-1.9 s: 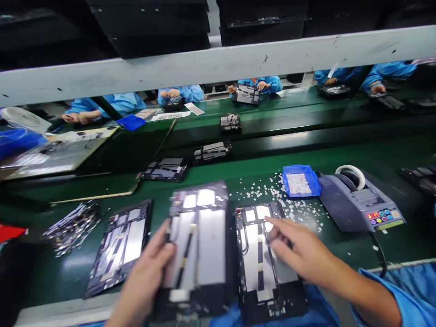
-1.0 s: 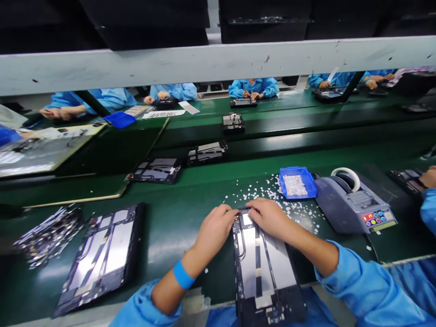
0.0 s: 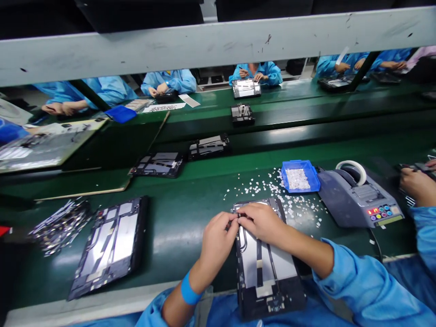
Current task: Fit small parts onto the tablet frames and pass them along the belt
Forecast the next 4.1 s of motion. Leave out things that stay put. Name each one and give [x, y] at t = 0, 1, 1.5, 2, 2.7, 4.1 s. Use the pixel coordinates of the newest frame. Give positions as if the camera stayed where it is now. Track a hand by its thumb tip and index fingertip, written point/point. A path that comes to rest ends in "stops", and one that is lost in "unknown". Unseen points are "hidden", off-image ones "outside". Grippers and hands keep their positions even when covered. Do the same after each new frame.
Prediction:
left hand: [236, 220]/[239, 223] [237, 215]/[234, 217] [237, 218]/[236, 220] [224, 217]/[228, 217] [229, 219]/[238, 210] unknown
right hand: [240, 218]/[234, 216] [264, 203]/[261, 205] [251, 212]/[249, 216] [255, 200]/[256, 207] [243, 204]/[247, 211] [384, 219]/[384, 225]

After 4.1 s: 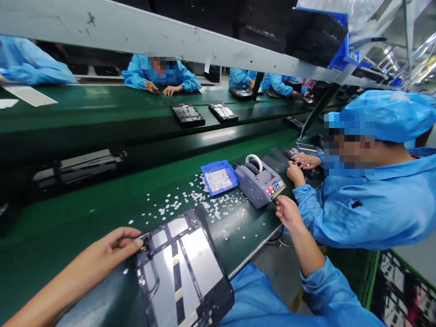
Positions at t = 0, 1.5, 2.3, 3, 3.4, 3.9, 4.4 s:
black tablet frame with silver panels: [183, 275] [183, 275] [183, 275] [183, 275] [183, 275] [138, 311] outside
right hand: [278, 196]/[280, 200] [165, 239]/[154, 239] [166, 237]/[156, 238] [168, 235]/[161, 237] [172, 230]/[162, 231] [177, 278]/[162, 247] [174, 234]/[167, 230]

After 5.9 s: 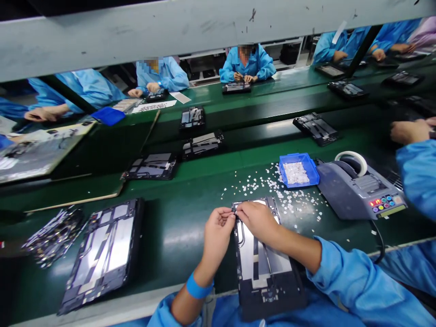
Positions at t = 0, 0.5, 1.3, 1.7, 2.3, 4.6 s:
left hand: [233, 215]/[230, 212] [231, 219]/[231, 213] [234, 214]/[229, 207] [234, 216]/[232, 207] [236, 215]/[230, 206] [240, 197]/[233, 202]
right hand: [239, 214]/[236, 214] [238, 215]/[235, 216] [242, 211]/[241, 214] [239, 212]/[240, 216] [276, 186]/[275, 190] [397, 219]/[391, 222]

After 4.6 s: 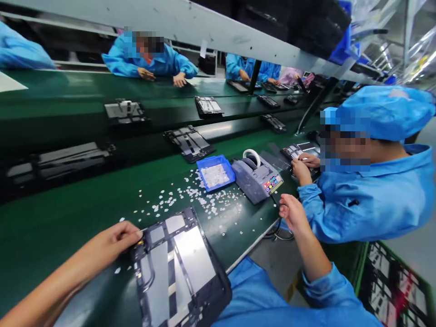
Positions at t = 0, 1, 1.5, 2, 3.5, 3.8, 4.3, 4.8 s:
black tablet frame with silver panels: [178, 272] [178, 272] [178, 272] [178, 272] [178, 272] [176, 289] outside hidden
black tablet frame with silver panels: [189, 143] [189, 143] [189, 143] [189, 143] [189, 143] [189, 143] [127, 160] [119, 163]
left hand: [143, 229]/[135, 239] [114, 265]/[115, 272] [128, 262]/[129, 268] [139, 239]/[141, 245] [145, 241]/[136, 227] [142, 297]/[137, 272] unknown
right hand: [279, 196]/[279, 198] [161, 243]/[154, 246] [161, 239]/[149, 237] [162, 236]/[151, 237] [162, 234]/[156, 235] [201, 244]/[198, 238] [140, 166]/[149, 165] [153, 174]/[163, 177]

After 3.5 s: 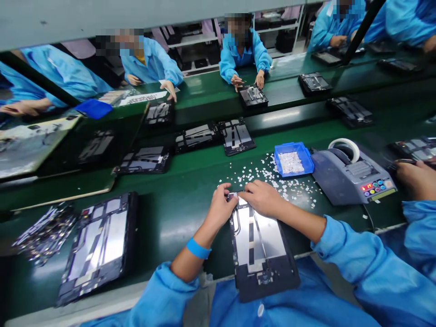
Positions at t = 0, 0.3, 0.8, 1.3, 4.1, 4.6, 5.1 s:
black tablet frame with silver panels: [260, 243] [258, 241] [176, 244] [70, 247] [66, 250] stops
black tablet frame with silver panels: [236, 136] [236, 136] [230, 134] [229, 135] [250, 237] [259, 246] [261, 246]
left hand: [235, 197]/[229, 185] [233, 233]/[229, 216] unknown
right hand: [247, 196]/[242, 196] [276, 217]/[271, 211] [235, 141]/[239, 141] [246, 148]/[252, 152] unknown

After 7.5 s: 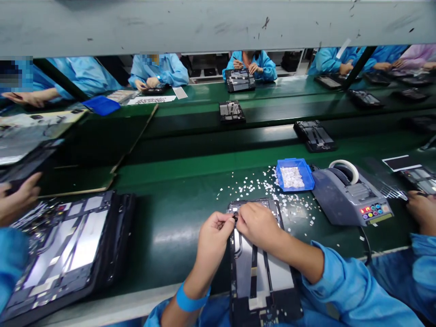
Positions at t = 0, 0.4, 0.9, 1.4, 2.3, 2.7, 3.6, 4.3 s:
left hand: [234, 219]/[231, 223] [232, 220]/[229, 221] [233, 219]/[231, 221] [234, 220]/[233, 223] [223, 218]/[229, 212] [223, 222]/[230, 215] [226, 218]/[235, 210] [237, 205]/[236, 204]
right hand: [242, 216]/[242, 221] [292, 187]/[291, 192] [242, 219]/[241, 222] [244, 218]/[242, 223] [243, 206]/[245, 214] [243, 206]/[244, 215] [240, 202]/[243, 208] [257, 220]/[244, 212]

